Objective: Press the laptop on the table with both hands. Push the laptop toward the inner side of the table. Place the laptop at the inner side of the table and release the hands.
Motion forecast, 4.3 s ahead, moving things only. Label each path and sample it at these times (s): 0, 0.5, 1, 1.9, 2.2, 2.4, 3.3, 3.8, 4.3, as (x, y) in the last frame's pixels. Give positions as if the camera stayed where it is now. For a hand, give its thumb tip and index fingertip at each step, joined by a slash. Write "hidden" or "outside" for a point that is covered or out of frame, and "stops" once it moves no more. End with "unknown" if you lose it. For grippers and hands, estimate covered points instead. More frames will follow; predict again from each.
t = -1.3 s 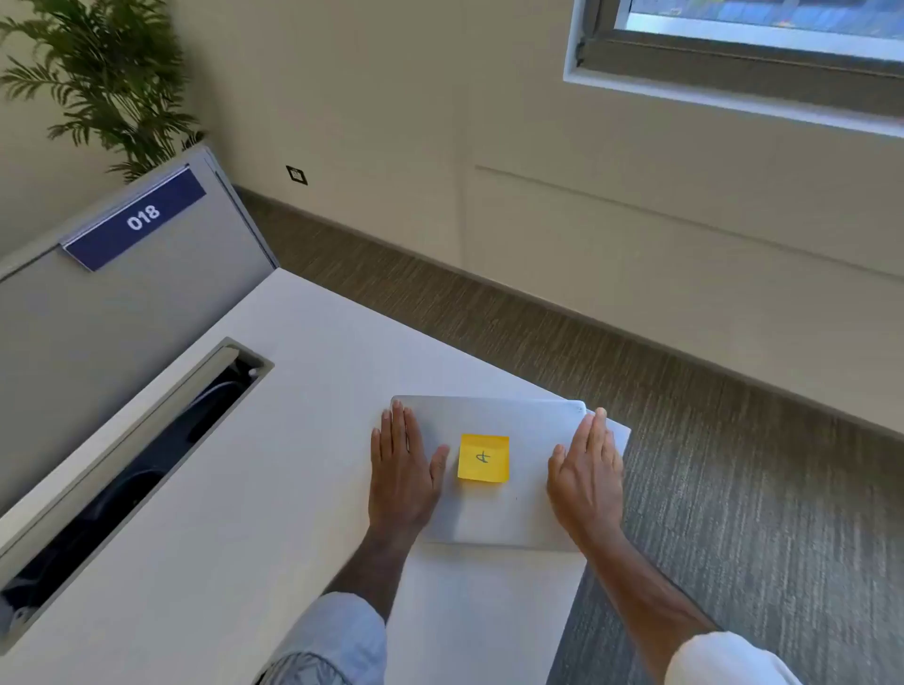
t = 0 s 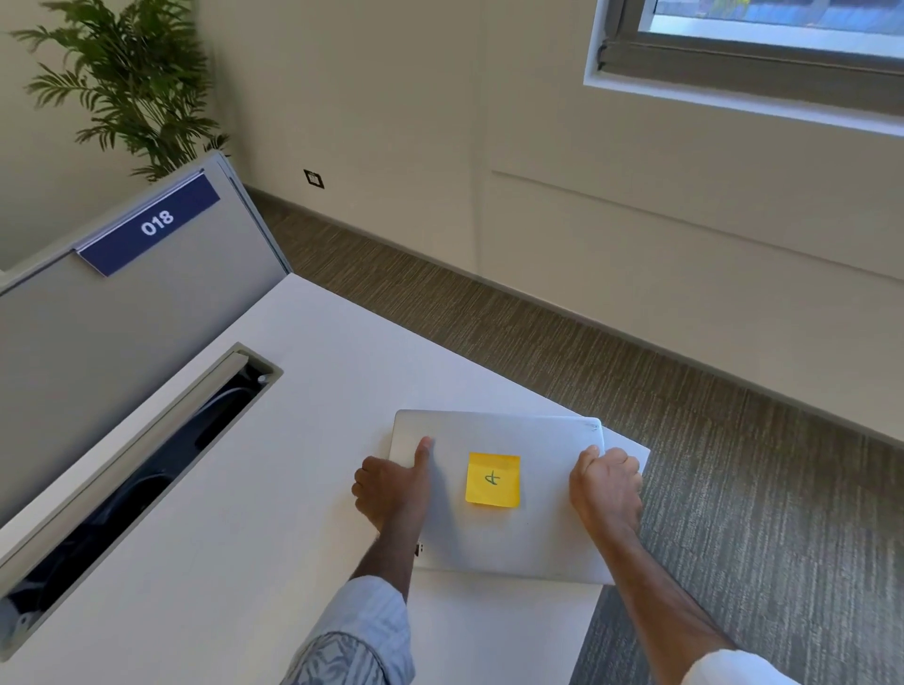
silver laptop with yellow sticky note: (501, 493) (434, 518) (175, 683) outside outside outside outside stops
left hand: (429, 439)/(383, 473) (341, 477)/(305, 513) outside outside outside outside outside outside outside
right hand: (599, 449)/(611, 464) (532, 464)/(526, 472) (276, 544)/(282, 530) (118, 668)/(137, 647) (138, 656)/(158, 636) (141, 660)/(163, 639) (151, 652)/(172, 633) (149, 654)/(173, 637) (148, 660)/(169, 623)

